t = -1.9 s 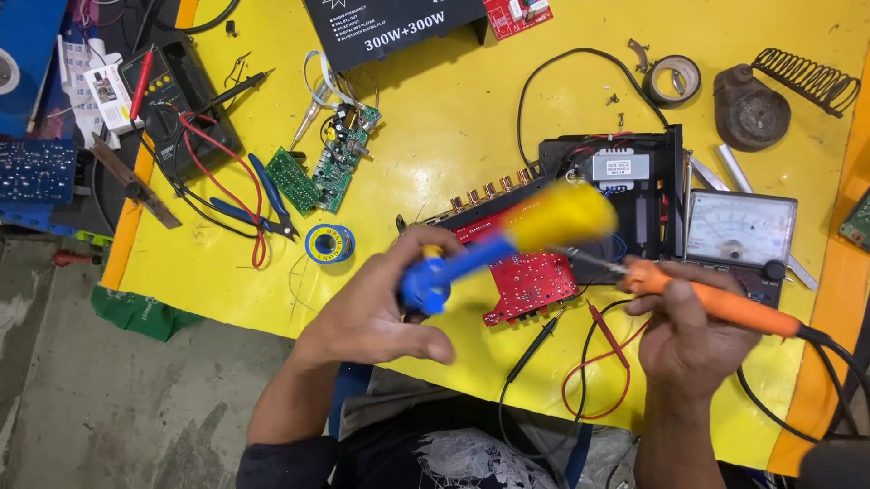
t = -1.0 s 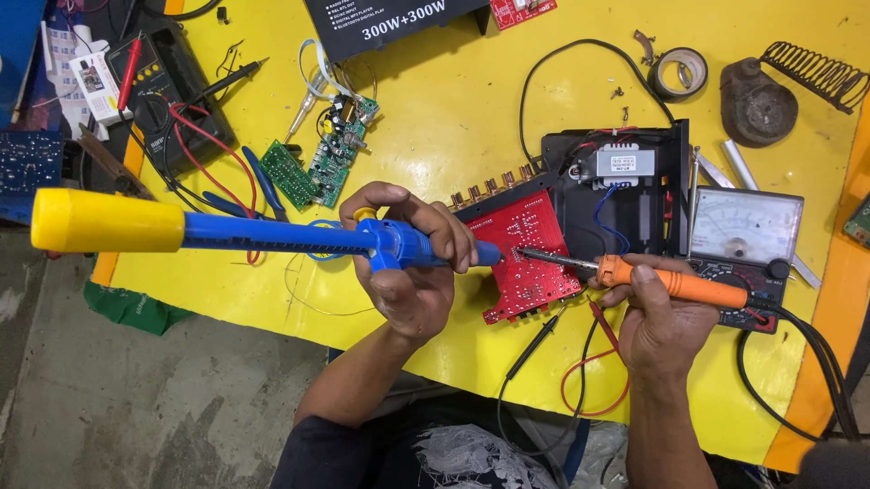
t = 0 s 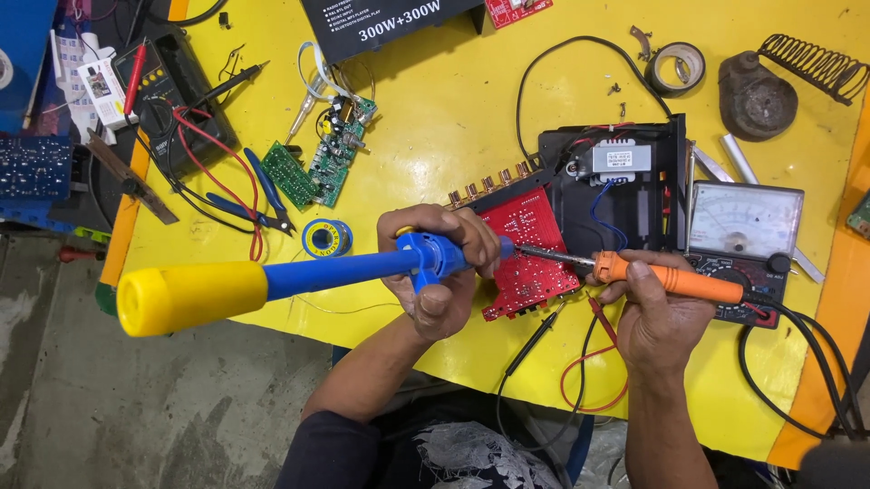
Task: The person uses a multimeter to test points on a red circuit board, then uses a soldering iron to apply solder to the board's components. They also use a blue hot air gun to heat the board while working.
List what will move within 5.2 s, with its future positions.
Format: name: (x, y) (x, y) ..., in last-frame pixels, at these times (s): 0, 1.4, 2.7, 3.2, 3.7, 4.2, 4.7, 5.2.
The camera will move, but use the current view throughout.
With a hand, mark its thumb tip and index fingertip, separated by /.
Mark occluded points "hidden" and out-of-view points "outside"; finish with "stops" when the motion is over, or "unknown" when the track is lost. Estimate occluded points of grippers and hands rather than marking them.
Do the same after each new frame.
blue and yellow desoldering pump: (419, 259) (396, 179) (396, 179) (399, 181) (399, 175) (453, 298) (533, 362) (439, 272)
orange soldering iron: (614, 269) (582, 266) (581, 268) (640, 269) (670, 276) (787, 283) (573, 315) (654, 278)
left hand: (440, 300)/(447, 231) (517, 263)/(514, 240) (514, 272)/(505, 246) (405, 211)/(385, 178) (393, 227)/(378, 179) (450, 317)/(436, 298) (506, 353)/(508, 348) (444, 346)/(456, 257)
right hand: (632, 264)/(628, 254) (553, 299)/(573, 275) (559, 309)/(583, 281) (628, 312)/(655, 278) (662, 314)/(689, 283) (786, 366)/(808, 304) (603, 388)/(583, 330) (697, 277)/(674, 265)

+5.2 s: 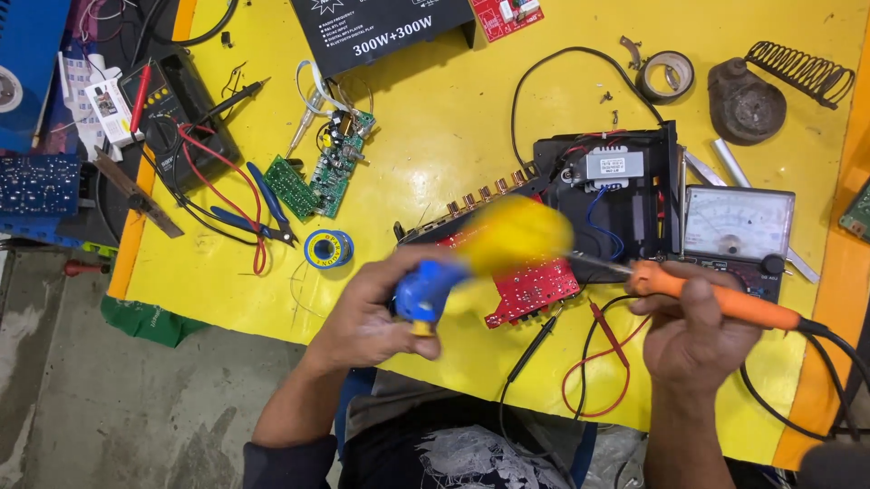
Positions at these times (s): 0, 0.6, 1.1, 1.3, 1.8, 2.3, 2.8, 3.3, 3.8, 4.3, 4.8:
blue and yellow desoldering pump: (438, 278) (346, 208) (360, 222) (374, 227) (376, 229) (375, 225) (383, 241) (418, 271) (326, 177) (397, 160) (399, 163)
orange soldering iron: (650, 280) (613, 276) (612, 273) (613, 265) (611, 244) (605, 230) (606, 234) (606, 239) (788, 261) outside (869, 118)
red circuit board with black rear panel: (527, 276) (527, 276) (527, 276) (527, 276) (527, 276) (527, 276) (527, 276) (527, 276) (527, 276) (527, 276) (522, 253)
left hand: (444, 351)/(453, 264) (325, 239)/(374, 173) (351, 263)/(393, 187) (366, 267)/(406, 194) (372, 268)/(408, 193) (370, 265)/(405, 191) (380, 284)/(411, 204) (437, 308)/(442, 245) (358, 201)/(274, 141) (404, 196)/(379, 139) (497, 257)/(470, 198)
right hand: (691, 278)/(669, 266) (644, 272)/(631, 264) (640, 266)/(629, 264) (639, 252)/(626, 254) (634, 224)/(615, 232) (620, 214)/(608, 210) (622, 221)/(614, 212) (626, 225)/(619, 220) (848, 271)/(820, 255) outside outside/(863, 128)

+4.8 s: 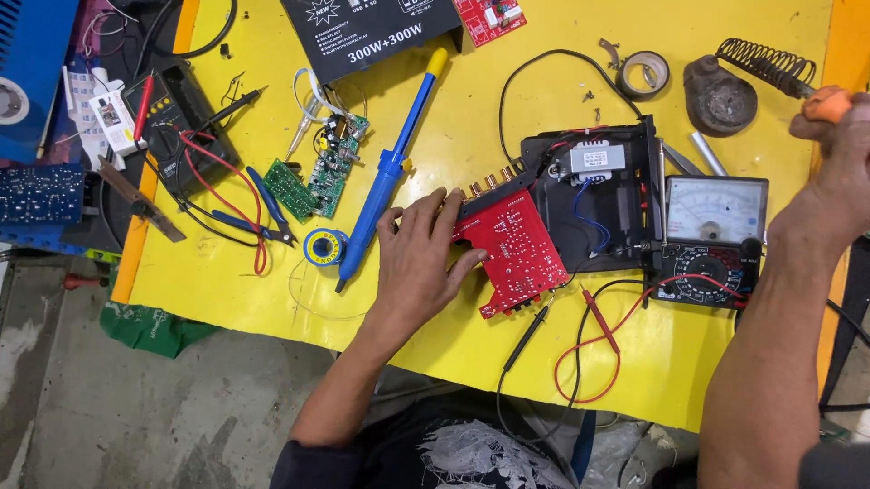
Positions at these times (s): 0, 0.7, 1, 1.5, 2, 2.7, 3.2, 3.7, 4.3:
orange soldering iron: (826, 106) (807, 101) stops
right hand: (854, 100)/(820, 115) (526, 244)/(528, 223) (506, 245)/(521, 228) (510, 243)/(525, 226) (508, 241)/(524, 226) (507, 244)/(524, 225) (507, 243)/(517, 231) stops

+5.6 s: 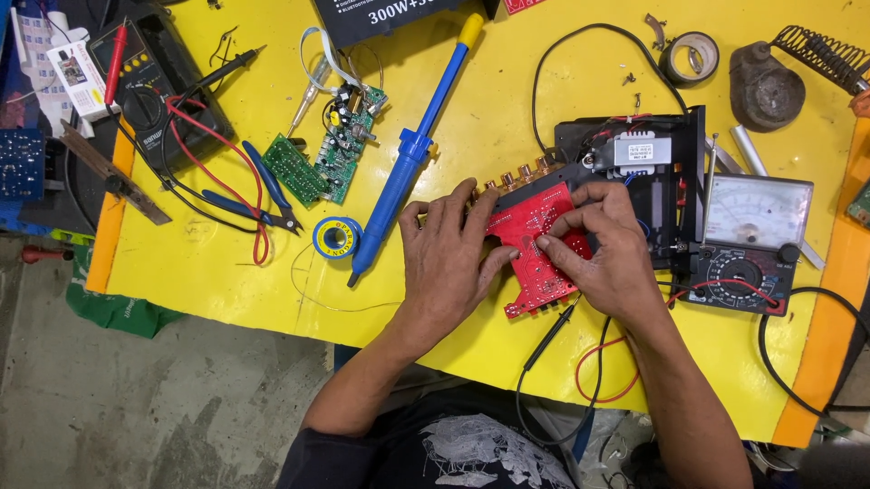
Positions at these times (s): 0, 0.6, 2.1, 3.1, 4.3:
red multimeter probe: hidden hidden (711, 345) (613, 298) (632, 309)
black multimeter probe: (549, 337) (549, 337) (522, 361) (516, 319) (525, 324)
left hand: (518, 246)/(498, 192) (518, 246)/(497, 192) (539, 363)/(555, 361) (543, 296)/(549, 281) (558, 308)/(568, 293)
right hand: (544, 240)/(555, 230) (544, 243)/(555, 230) (702, 327)/(766, 317) (581, 279)/(586, 271) (598, 287)/(598, 282)

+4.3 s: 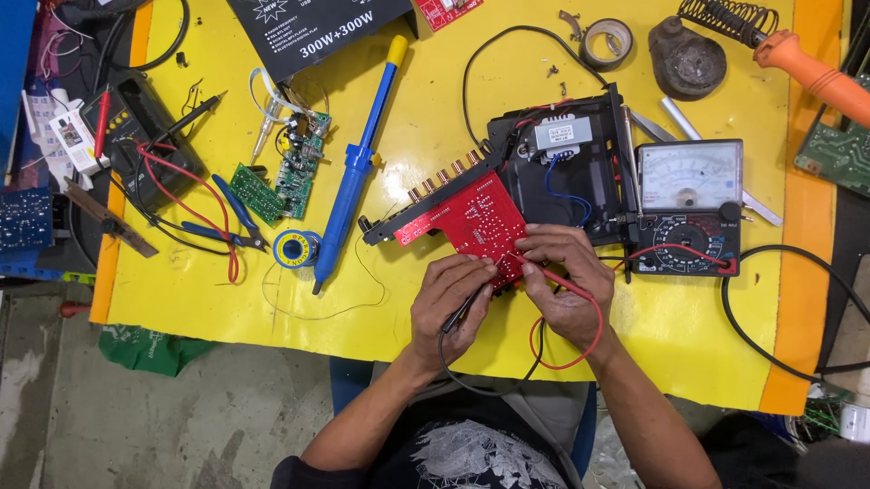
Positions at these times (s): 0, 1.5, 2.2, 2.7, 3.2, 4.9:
orange soldering iron: (779, 50) (779, 50) (779, 50) (779, 50) (779, 50) (797, 208)
black multimeter probe: (462, 307) (461, 301) (464, 303) (465, 303) (464, 303) (422, 268)
thin strand of solder wire: (332, 315) (332, 315) (332, 315) (332, 315) (332, 315) (348, 243)
left hand: (490, 287)/(495, 272) (491, 283)/(494, 266) (496, 281)/(502, 263) (496, 282)/(502, 264) (496, 282)/(501, 264) (343, 249)/(343, 244)
right hand: (521, 262)/(523, 257) (518, 265)/(521, 261) (516, 265)/(518, 259) (517, 265)/(519, 261) (515, 265)/(520, 261) (808, 228)/(794, 233)

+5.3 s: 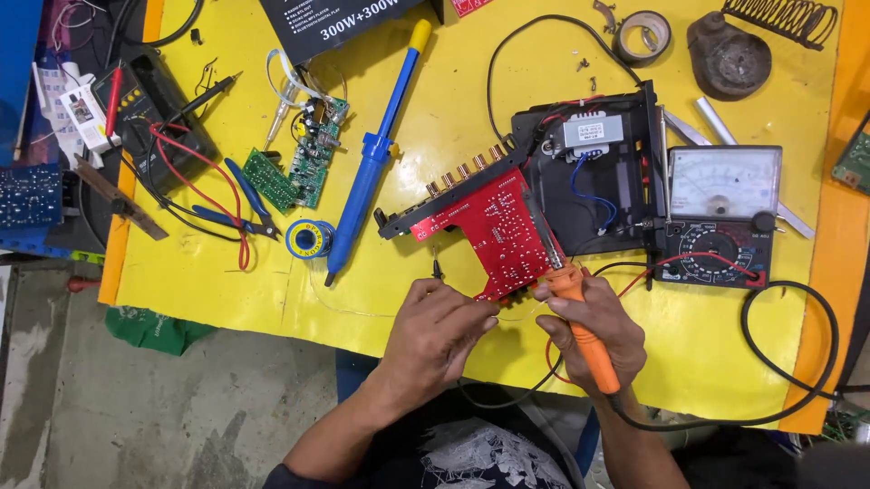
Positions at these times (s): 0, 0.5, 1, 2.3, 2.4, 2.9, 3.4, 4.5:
orange soldering iron: (565, 284) (623, 301) (608, 311) (605, 310) (602, 312) (599, 317) (609, 318) (591, 325)
left hand: (494, 323)/(494, 309) (486, 289)/(483, 274) (487, 287)/(482, 272) (485, 286)/(482, 271) (485, 287)/(482, 271) (485, 287)/(481, 272) (490, 286)/(485, 271) (495, 281)/(490, 268)
right hand: (541, 322)/(551, 302) (647, 320)/(643, 290) (635, 320)/(624, 304) (623, 318)/(622, 304) (620, 320)/(623, 303) (615, 328)/(617, 310) (634, 331)/(631, 309) (607, 339)/(605, 323)

